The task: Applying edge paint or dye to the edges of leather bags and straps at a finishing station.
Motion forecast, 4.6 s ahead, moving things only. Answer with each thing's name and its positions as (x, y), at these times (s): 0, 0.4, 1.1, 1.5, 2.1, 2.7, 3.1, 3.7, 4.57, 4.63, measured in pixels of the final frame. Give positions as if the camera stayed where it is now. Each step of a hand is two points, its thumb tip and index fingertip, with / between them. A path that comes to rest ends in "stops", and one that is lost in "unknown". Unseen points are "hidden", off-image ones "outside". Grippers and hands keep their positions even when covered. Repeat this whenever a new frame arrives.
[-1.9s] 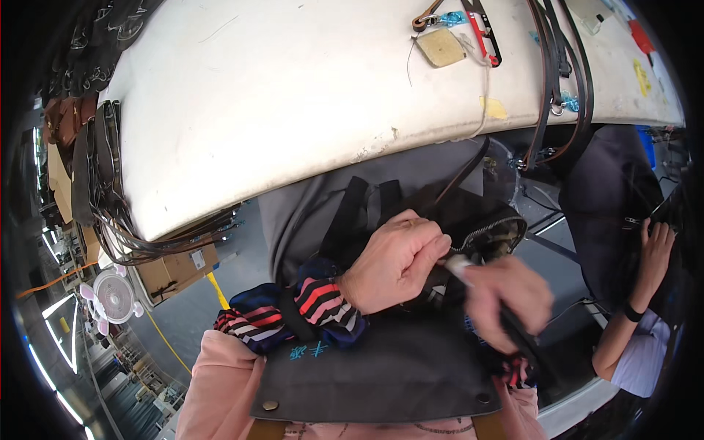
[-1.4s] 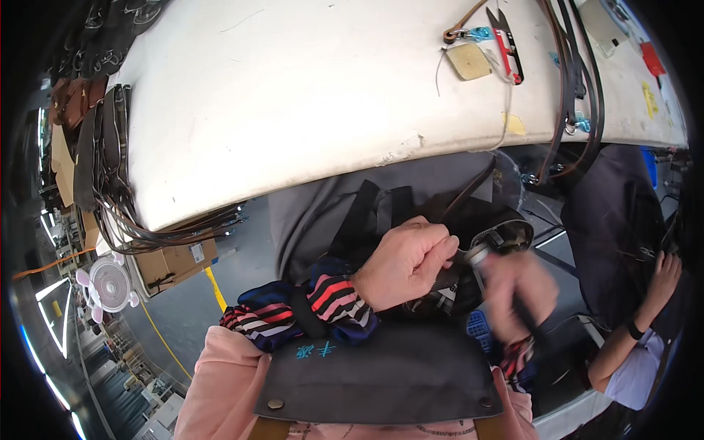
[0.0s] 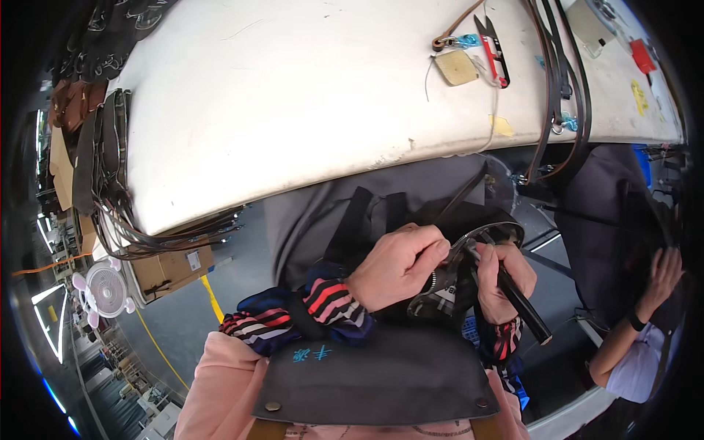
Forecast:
black-handled brush with metal ferrule: (509, 289) (499, 314) (517, 289) (494, 315) (506, 301) (523, 282) (538, 274) (499, 309) hidden hidden
left hand: (444, 247)/(439, 257) (446, 246)/(438, 255) (448, 243)/(438, 254) (444, 242)/(435, 254) (445, 244)/(434, 258) (450, 247)/(438, 261) (449, 246)/(437, 260) (445, 246)/(431, 259) (434, 239)/(427, 250) (433, 238)/(426, 250)
right hand: (487, 252)/(487, 253) (471, 275)/(475, 277) (484, 255)/(488, 261) (465, 268)/(472, 272) (478, 266)/(482, 272) (493, 249)/(496, 260) (513, 236)/(514, 243) (468, 269)/(474, 270) unknown

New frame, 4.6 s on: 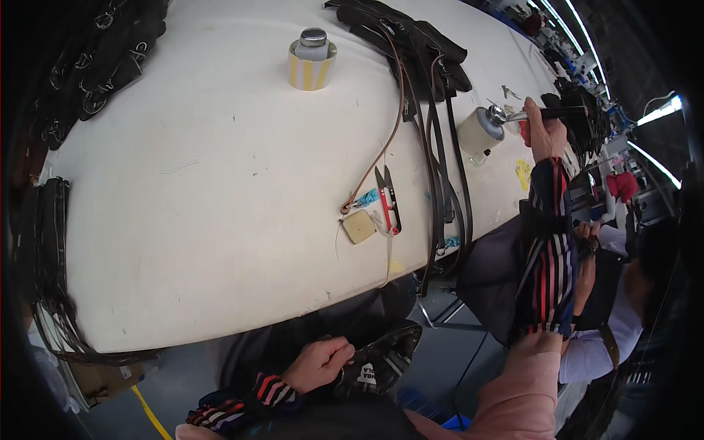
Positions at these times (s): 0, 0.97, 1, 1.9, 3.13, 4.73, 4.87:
black-handled brush with metal ferrule: (543, 113) (430, 359) (427, 364) (419, 364) (418, 332) (392, 400) (373, 410)
dark leather zip bag with strap: (370, 354) (368, 363) (369, 363) (370, 356) (362, 352) (334, 385) (324, 393)
left hand: (351, 350)/(347, 359) (358, 354)/(348, 365) (359, 356)/(349, 367) (360, 354)/(352, 362) (357, 361)/(353, 369) (341, 387)/(330, 365) (321, 386)/(322, 356)
right hand: (525, 99)/(525, 114) (404, 346)/(407, 345) (396, 356)/(399, 355) (391, 351)/(395, 352) (401, 323)/(401, 309) (367, 379)/(364, 377) (353, 397)/(345, 393)

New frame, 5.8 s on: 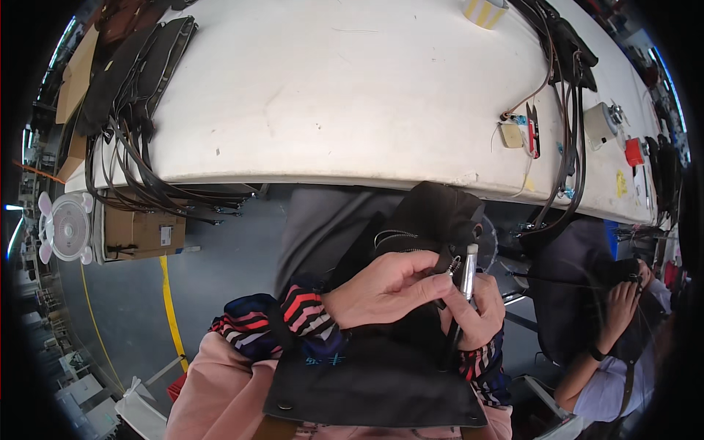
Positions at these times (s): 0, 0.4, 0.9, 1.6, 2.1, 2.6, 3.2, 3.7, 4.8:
black-handled brush with metal ferrule: (461, 308) (477, 308) (493, 304) (489, 312) (482, 314) (518, 257) (612, 239) (612, 248) (482, 282)
dark leather zip bag with strap: (431, 236) (439, 234) (437, 234) (438, 232) (440, 229) (438, 231) (461, 249) (460, 238) (440, 243)
left hand: (444, 284)/(445, 288) (449, 289)/(466, 271) (452, 292)/(461, 284) (451, 286)/(446, 280) (453, 288)/(436, 283) (456, 290)/(446, 282) (449, 281)/(459, 271) (458, 285)/(470, 272) (409, 283)/(411, 270)
right hand: (446, 300)/(446, 277) (461, 298)/(462, 282) (466, 285)/(482, 273) (479, 291)/(468, 264) (479, 285)/(477, 266) (478, 264)/(472, 262) (604, 225)/(603, 226) (599, 230)/(598, 230) (476, 277)/(479, 260)

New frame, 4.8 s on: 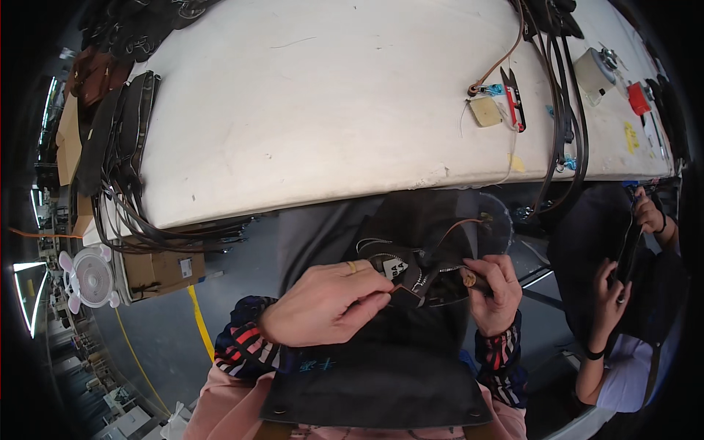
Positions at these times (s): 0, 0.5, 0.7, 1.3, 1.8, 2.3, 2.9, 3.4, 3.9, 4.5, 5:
black-handled brush with metal ferrule: (477, 284) (484, 281) (493, 271) (499, 242) (535, 241) (506, 365) (454, 419) (375, 286) (425, 187) (416, 207) (456, 197)
dark leather zip bag with strap: (418, 251) (419, 251) (422, 250) (428, 253) (435, 251) (433, 254) (427, 258) (302, 280) (363, 253) (361, 223) (378, 223)
left hand: (382, 301)/(381, 288) (391, 272)/(412, 247) (392, 276)/(414, 258) (407, 292)/(427, 279) (414, 307)/(435, 285) (434, 298)/(425, 302) (412, 315)/(431, 302) (337, 361)/(360, 351) (366, 202)/(394, 199) (375, 195)/(388, 192) (383, 202)/(394, 184)
right hand: (472, 277)/(470, 260) (469, 283)/(472, 266) (470, 273)/(475, 263) (478, 243)/(469, 246) (507, 240)/(511, 245) (467, 333)/(477, 326) (429, 408)/(408, 389) (365, 281)/(333, 238) (401, 192)/(393, 196) (379, 184)/(397, 182) (412, 159)/(423, 173)

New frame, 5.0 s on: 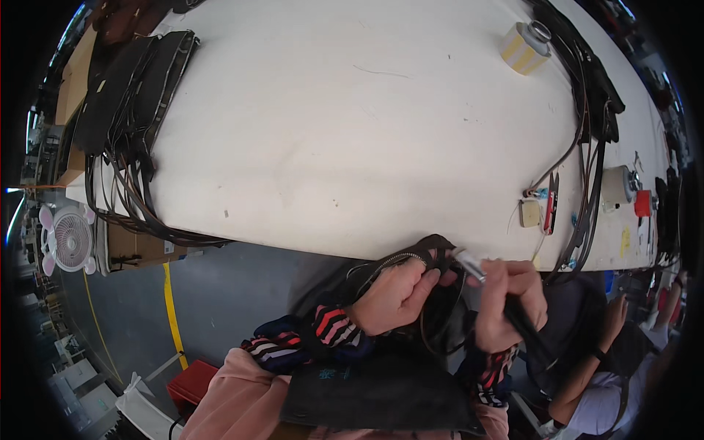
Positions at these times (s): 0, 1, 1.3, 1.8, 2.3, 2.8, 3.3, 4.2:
black-handled brush with metal ferrule: (508, 306) (613, 287) (656, 247) (646, 170) (650, 222) (478, 315) (481, 312) (433, 131)
dark leather zip bag with strap: (424, 288) (422, 285) (408, 281) (397, 280) (421, 282) (415, 289) stops
left hand: (435, 273)/(443, 255) (439, 271)/(442, 260) (422, 280)/(433, 264) (407, 285)/(418, 272) (437, 276)/(451, 258) (435, 279)/(447, 259) (436, 276)/(450, 259) (437, 273)/(452, 257)
right hand: (488, 268)/(487, 274) (612, 252)/(605, 247) (648, 223)/(647, 219) (590, 293)/(603, 285) (646, 200)/(638, 192) (458, 281)/(463, 285) (458, 276)/(466, 279) (515, 200)/(543, 150)

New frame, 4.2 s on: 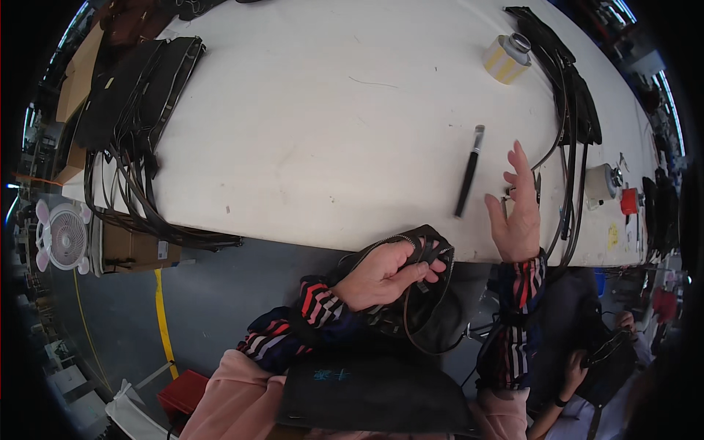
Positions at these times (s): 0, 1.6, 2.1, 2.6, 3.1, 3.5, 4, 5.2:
pale yellow square block: hidden (447, 264) (461, 268) (439, 240) (459, 255) (459, 241) (448, 254) (468, 259)
left hand: (426, 266)/(439, 252) (428, 264)/(414, 275) (426, 265)/(431, 270) (420, 265)/(417, 281) (425, 266)/(420, 278) (421, 272)/(419, 273) (416, 280)/(416, 276) (423, 268)/(436, 266)
right hand: (496, 197)/(519, 148) (447, 266)/(449, 252) (458, 262)/(464, 250) (444, 245)/(443, 229) (458, 251)/(456, 234) (455, 239)/(454, 223) (451, 248)/(450, 233) (470, 251)/(472, 237)

